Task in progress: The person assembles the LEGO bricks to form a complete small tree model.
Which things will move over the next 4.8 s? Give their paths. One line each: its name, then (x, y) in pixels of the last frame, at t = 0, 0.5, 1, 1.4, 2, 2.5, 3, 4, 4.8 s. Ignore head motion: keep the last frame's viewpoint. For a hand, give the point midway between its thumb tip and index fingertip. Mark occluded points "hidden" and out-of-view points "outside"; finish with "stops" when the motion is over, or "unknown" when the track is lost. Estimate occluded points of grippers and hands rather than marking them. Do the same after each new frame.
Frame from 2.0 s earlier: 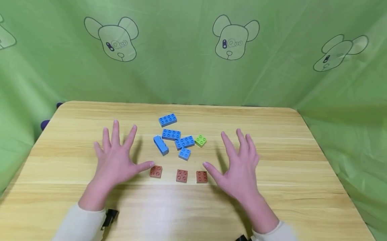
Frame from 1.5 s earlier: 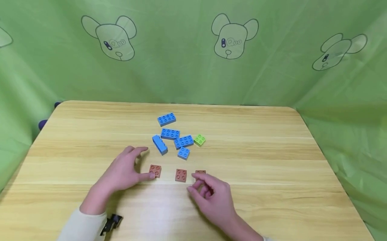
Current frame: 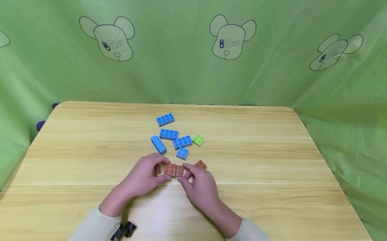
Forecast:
brown square brick: (170, 170) (175, 168) (176, 168) (177, 166) (176, 167) (177, 167) (181, 167) hidden hidden
brown square brick: (201, 165) (201, 165) (201, 165) (201, 165) (201, 165) (202, 162) (198, 161) (182, 161) (180, 160)
left hand: (180, 171) (186, 169) (188, 168) (188, 166) (188, 167) (187, 168) (190, 169) stops
right hand: (189, 170) (188, 169) (187, 169) (188, 169) (192, 175) (210, 168) (209, 164) (192, 165) (190, 164)

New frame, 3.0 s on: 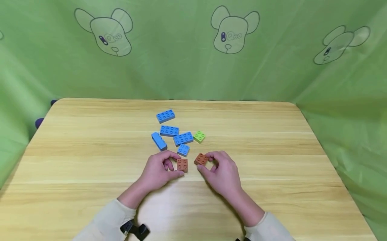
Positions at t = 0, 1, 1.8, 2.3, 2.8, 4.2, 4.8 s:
brown square brick: (201, 160) (184, 162) stops
long blue brick: (159, 141) (159, 141) (159, 141) (159, 141) (159, 141) (159, 151) (162, 153)
left hand: (192, 166) (192, 165) (192, 164) (191, 165) (180, 150) (168, 151) (174, 155)
right hand: (210, 161) (194, 162) stops

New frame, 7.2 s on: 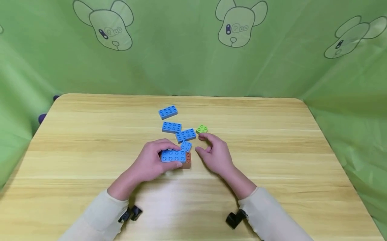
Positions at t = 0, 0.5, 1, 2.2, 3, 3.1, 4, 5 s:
brown square brick: (187, 167) (187, 168) (187, 167) (188, 166) (188, 167) (188, 166) (187, 156) (183, 161)
long blue brick: (174, 156) (174, 156) (174, 156) (174, 156) (177, 156) (176, 156) (176, 146) (171, 151)
long blue brick: (186, 135) (187, 135) (188, 134) (200, 155) (200, 156) (199, 156) (200, 145) (195, 151)
left hand: (192, 157) (192, 157) (192, 157) (195, 155) (197, 156) (196, 156) (174, 136) (181, 130)
right hand: (206, 141) (201, 132) (202, 134) (212, 155) (207, 156) (206, 155) (208, 145) (206, 152)

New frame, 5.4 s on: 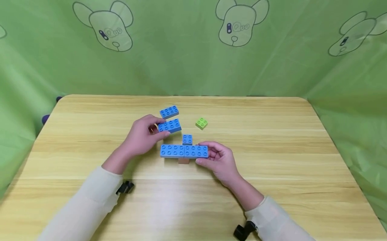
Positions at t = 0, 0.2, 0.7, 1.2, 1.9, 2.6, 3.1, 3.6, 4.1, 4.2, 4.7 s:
long blue brick: (172, 151) (172, 151) (175, 154) (164, 151) stops
long blue brick: (170, 127) (171, 129) (176, 142) stops
blue square brick: (187, 139) (187, 139) (187, 139) (187, 139) (187, 139) (187, 139) (187, 139) (187, 139) (183, 138) (183, 136) (191, 132)
left hand: (178, 128) (178, 131) (184, 144) (186, 148) (188, 148) (193, 147) stops
right hand: (207, 152) (207, 152) (207, 152) (207, 152) (207, 152) (207, 152) (207, 151) (204, 140) (202, 140) (203, 138) (213, 133)

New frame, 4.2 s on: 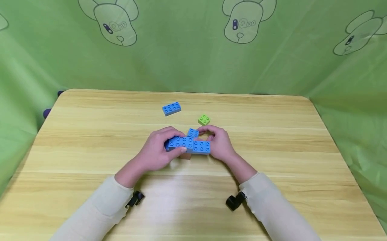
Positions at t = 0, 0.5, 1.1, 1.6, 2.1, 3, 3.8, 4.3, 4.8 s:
long blue brick: (172, 108) (172, 108) (172, 108) (172, 108) (172, 108) (172, 108) (172, 115) (176, 119) (185, 130)
blue square brick: (193, 133) (204, 129) (201, 142) stops
left hand: (196, 143) (196, 142) (196, 142) (197, 143) (197, 142) (174, 112) (177, 118) (180, 121) (187, 132)
right hand: (205, 135) (216, 130) (212, 143) (209, 144) (213, 146) stops

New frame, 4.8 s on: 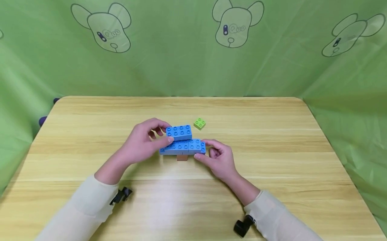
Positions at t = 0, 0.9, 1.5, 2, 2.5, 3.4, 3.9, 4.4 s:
long blue brick: (170, 153) (162, 145) stops
long blue brick: (178, 147) (182, 151) (167, 144) stops
long blue brick: (179, 133) (183, 141) (182, 141) (184, 142) (184, 142) (183, 143) (178, 143) (174, 142)
lime green square brick: (200, 124) (200, 124) (200, 124) (200, 124) (200, 124) (194, 118) (188, 133) (184, 139)
left hand: (181, 135) (190, 141) (190, 142) (191, 145) stops
right hand: (207, 149) (208, 149) (207, 149) (214, 145) (211, 124) (203, 120) (199, 134) (192, 140)

